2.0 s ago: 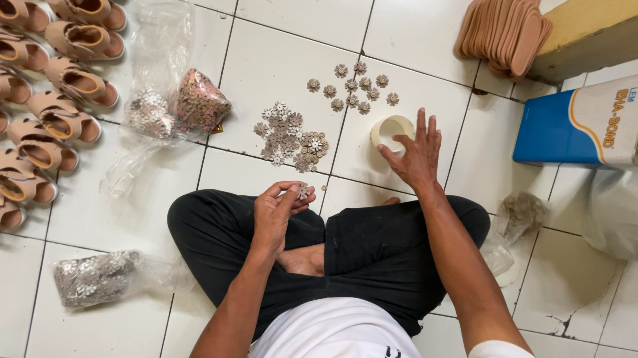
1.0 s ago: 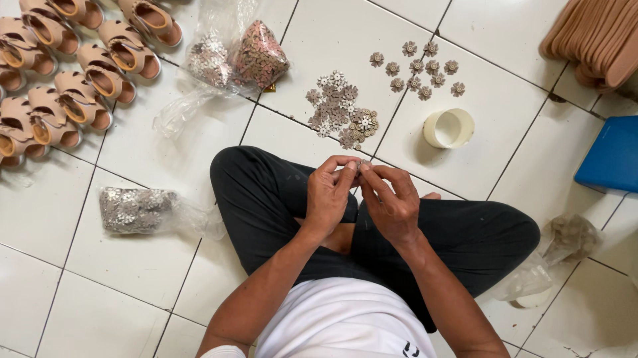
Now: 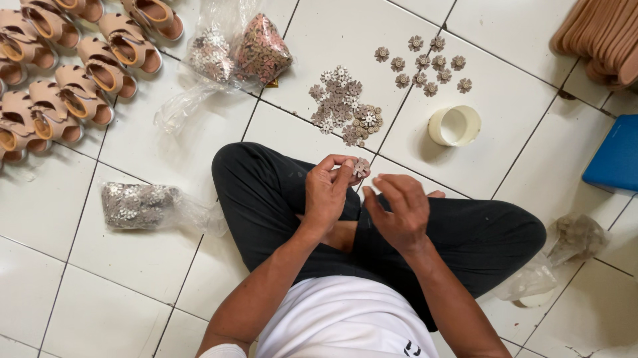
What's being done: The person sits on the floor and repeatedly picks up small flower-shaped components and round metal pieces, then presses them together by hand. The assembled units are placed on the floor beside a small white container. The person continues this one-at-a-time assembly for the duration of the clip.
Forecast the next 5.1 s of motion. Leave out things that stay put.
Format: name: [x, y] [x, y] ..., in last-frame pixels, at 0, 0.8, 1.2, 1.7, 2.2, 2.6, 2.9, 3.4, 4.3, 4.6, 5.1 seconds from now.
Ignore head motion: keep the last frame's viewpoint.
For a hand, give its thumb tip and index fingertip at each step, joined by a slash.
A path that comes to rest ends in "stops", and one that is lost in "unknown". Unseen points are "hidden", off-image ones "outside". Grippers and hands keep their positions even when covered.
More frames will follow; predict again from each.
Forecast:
taupe flower-shaped ornament: [361, 167] [336, 163] [330, 165] [353, 164] [362, 168] [365, 168] [363, 169] [366, 170] [362, 169] [368, 177] [367, 174]
small round metal piece: hidden hidden hidden [381, 170] [364, 168] [366, 166] [363, 168] [366, 168] hidden hidden hidden
left hand: [351, 161]/[359, 161] [325, 158]/[333, 158] [317, 160]/[326, 162] [343, 158]/[351, 158] [355, 162]/[363, 161] [358, 163]/[368, 162] [356, 163]/[367, 163] [362, 169]/[362, 163] [362, 172]/[361, 164] [369, 176]/[366, 167] [371, 185]/[360, 156]
right hand: [367, 186]/[376, 179] [365, 161]/[367, 133] [360, 163]/[358, 135] [383, 171]/[400, 149] [371, 171]/[388, 148] [367, 175]/[384, 154] [365, 176]/[378, 155] [382, 173]/[398, 147] [388, 171]/[404, 148] [386, 176]/[398, 153] [373, 165]/[384, 142]

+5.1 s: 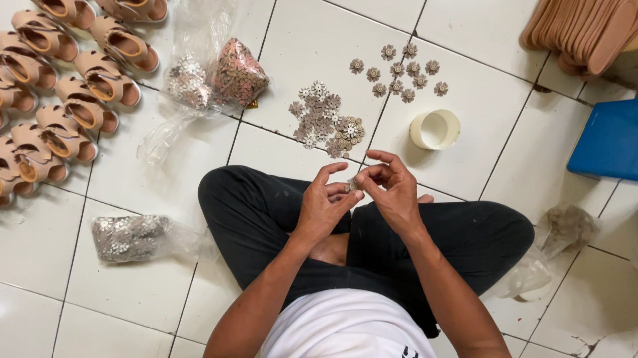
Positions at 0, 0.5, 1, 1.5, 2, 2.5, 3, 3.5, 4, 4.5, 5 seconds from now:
taupe flower-shaped ornament: [354, 184] [367, 94] stops
taupe flower-shaped ornament: hidden hidden hidden hidden hidden hidden hidden hidden [351, 168] [327, 166] [336, 167]
left hand: [360, 194]/[347, 166] [327, 188]/[320, 172] [332, 180]/[332, 191] [302, 189]/[310, 209] [290, 216]/[299, 235] [286, 123]/[295, 122] [317, 117]/[311, 117] [303, 131]/[303, 157] [352, 161]/[354, 157] [321, 165]/[324, 162] [326, 162]/[334, 165]
right hand: [360, 175]/[369, 151] [384, 82]/[390, 55] [392, 141]/[442, 95] [467, 144]/[513, 129] [518, 160]/[551, 150] [399, 142]/[435, 91] [439, 158]/[468, 133] [329, 147]/[325, 114] [365, 165]/[379, 130] [403, 141]/[420, 129] [415, 152]/[424, 151]

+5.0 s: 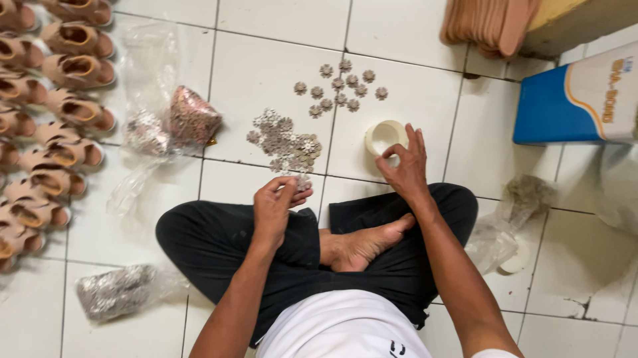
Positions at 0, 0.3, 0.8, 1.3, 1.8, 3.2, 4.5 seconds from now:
taupe flower-shaped ornament: [303, 183] [321, 182] [330, 185] [332, 186] [331, 189] [278, 188] [329, 192]
left hand: [293, 180]/[301, 182] [308, 180]/[318, 178] [321, 189]/[331, 184] [323, 191]/[332, 185] [317, 187]/[328, 187] [264, 189]/[276, 190] [317, 192]/[327, 189]
right hand: [375, 154]/[383, 151] [357, 199]/[353, 185] [345, 200]/[334, 188] [344, 201]/[333, 189] [375, 202]/[380, 193] [315, 141]/[315, 119] [342, 200]/[354, 175]

